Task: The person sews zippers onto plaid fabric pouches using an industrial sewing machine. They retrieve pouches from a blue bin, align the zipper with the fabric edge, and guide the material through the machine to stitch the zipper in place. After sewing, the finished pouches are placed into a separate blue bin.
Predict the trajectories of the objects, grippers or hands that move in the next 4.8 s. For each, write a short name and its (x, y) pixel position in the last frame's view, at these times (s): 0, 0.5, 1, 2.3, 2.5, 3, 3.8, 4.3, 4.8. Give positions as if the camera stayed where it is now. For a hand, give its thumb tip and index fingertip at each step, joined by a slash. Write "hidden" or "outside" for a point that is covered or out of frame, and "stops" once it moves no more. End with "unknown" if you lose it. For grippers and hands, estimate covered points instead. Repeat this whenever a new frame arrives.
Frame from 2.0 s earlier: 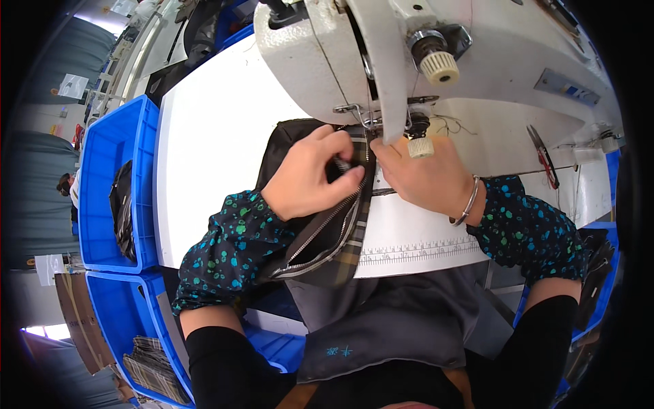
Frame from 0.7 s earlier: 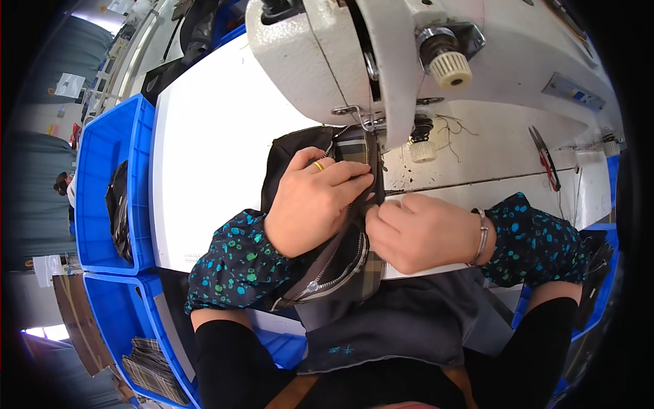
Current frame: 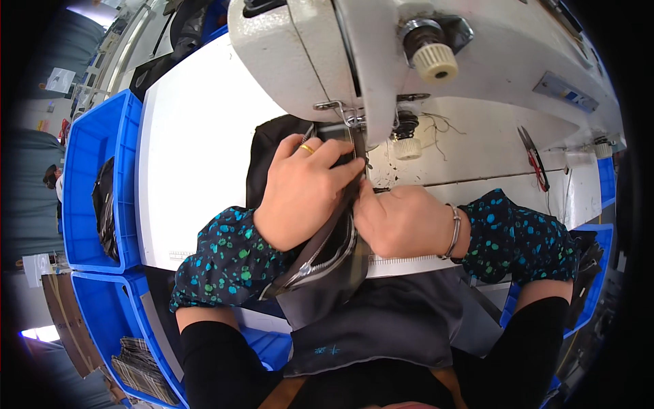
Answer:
plaid zipper pouch with dark lining: (312, 204) (306, 196) (307, 195) (297, 165) (300, 152) (303, 147) (304, 155) (301, 154) (289, 127)
left hand: (341, 183)/(357, 165) (340, 200)/(351, 186) (348, 198)/(354, 194) (274, 110)/(265, 105) (336, 199)/(336, 196) (331, 187)/(337, 177) (340, 214)/(355, 200) (340, 207)/(358, 191) (343, 165)/(348, 149)
right hand: (371, 219)/(370, 199) (374, 246)/(377, 227) (375, 245)/(376, 227) (365, 212)/(368, 207) (371, 213)/(370, 205) (373, 189)/(372, 181) (379, 240)/(370, 214) (375, 237)/(373, 215) (376, 198)/(366, 174)

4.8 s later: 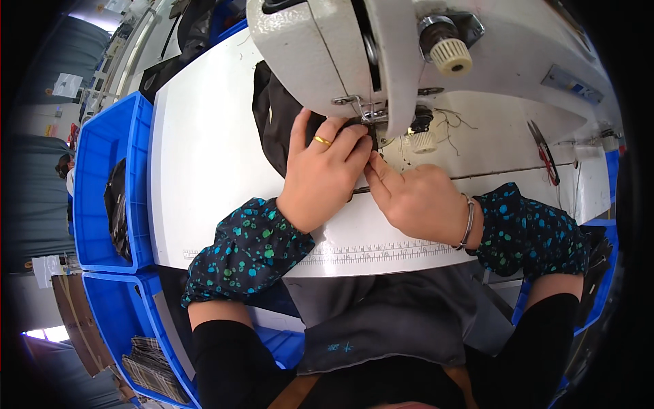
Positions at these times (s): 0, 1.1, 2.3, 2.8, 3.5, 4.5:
plaid zipper pouch with dark lining: (301, 125) (304, 125) (291, 142) (290, 149) (293, 151) (292, 160)
left hand: (357, 162)/(361, 145) (344, 172)/(370, 152) (343, 170)/(363, 142) (349, 171)/(366, 143) (344, 181)/(361, 149) (351, 174)/(370, 144)
right hand: (390, 194)/(380, 170) (387, 204)/(377, 184) (381, 190)/(374, 174) (380, 190)/(373, 176) (372, 208)/(372, 176) (384, 201)/(384, 184)

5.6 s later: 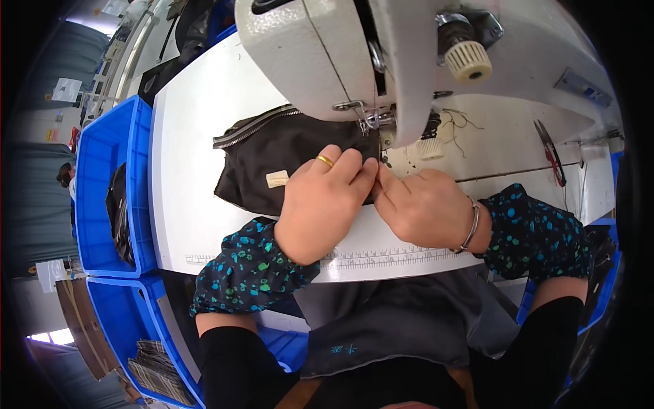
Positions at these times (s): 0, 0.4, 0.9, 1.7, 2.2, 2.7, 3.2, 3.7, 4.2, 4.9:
plaid zipper pouch with dark lining: (294, 162) (296, 164) (293, 154) (293, 147) (290, 143) (290, 142) (290, 145) (285, 136) (285, 134) (311, 198)
left hand: (356, 188)/(366, 164) (364, 189)/(371, 168) (349, 179)/(361, 153) (363, 171)/(373, 154) (352, 169)/(367, 150) (353, 164)/(367, 147) (357, 171)/(369, 152) (354, 154)/(366, 138) (352, 150)/(364, 134) (348, 156)/(362, 133)
right hand: (391, 206)/(388, 188) (392, 207)/(391, 194) (393, 200)/(389, 181) (394, 200)/(386, 178) (393, 195)/(383, 171) (393, 197)/(381, 170) (395, 207)/(384, 181) (394, 207)/(386, 184) (392, 207)/(385, 185) (378, 202)/(365, 183)

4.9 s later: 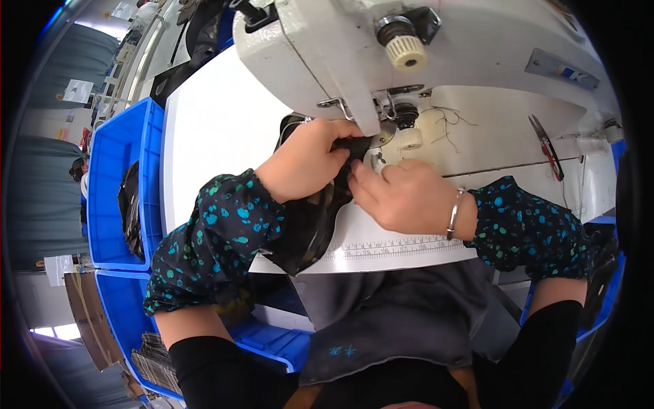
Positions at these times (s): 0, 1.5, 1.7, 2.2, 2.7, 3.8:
plaid zipper pouch with dark lining: (312, 194) (316, 188) (316, 193) (320, 197) (321, 198) (327, 194)
left hand: (346, 154)/(360, 133) (358, 164)/(361, 144) (357, 165)/(364, 144) (356, 171)/(365, 136) (359, 171)/(368, 160) (378, 290)/(351, 218)
right hand: (375, 198)/(362, 180) (380, 215)/(379, 206) (384, 218)/(382, 205) (387, 215)/(379, 193) (387, 215)/(378, 189) (381, 265)/(370, 251)

